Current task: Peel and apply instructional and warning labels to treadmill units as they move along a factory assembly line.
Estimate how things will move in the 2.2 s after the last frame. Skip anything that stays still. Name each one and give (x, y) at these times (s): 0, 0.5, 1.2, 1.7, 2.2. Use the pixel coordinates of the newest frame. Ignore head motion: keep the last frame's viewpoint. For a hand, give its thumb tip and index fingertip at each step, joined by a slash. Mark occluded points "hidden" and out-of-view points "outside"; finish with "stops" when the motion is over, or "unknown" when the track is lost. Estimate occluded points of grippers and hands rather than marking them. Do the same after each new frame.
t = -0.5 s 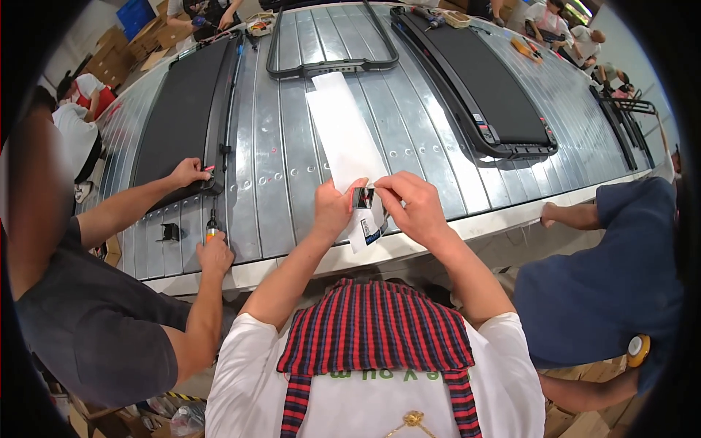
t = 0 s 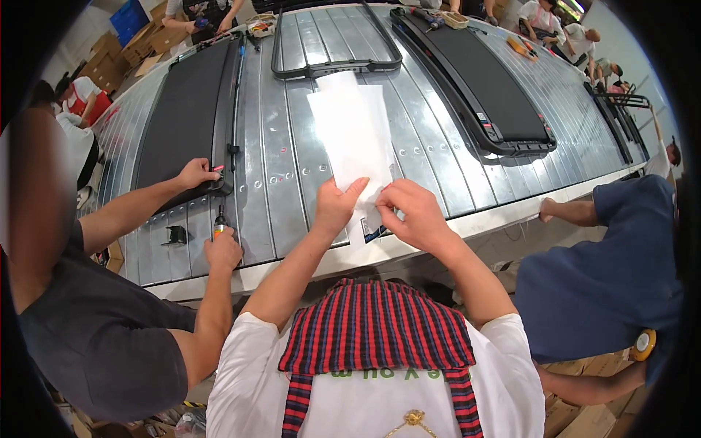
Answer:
bunch of white label sheets: (354, 148) (380, 167) (400, 148) (373, 150) (313, 145)
left hand: (365, 181)/(364, 177) (358, 202)/(360, 187) (378, 183)/(372, 183) (356, 174)/(349, 172) (308, 169)/(300, 160)
right hand: (386, 205)/(384, 202) (428, 172)/(429, 159) (427, 140)/(428, 122) (396, 144)/(404, 119) (346, 164)/(356, 138)

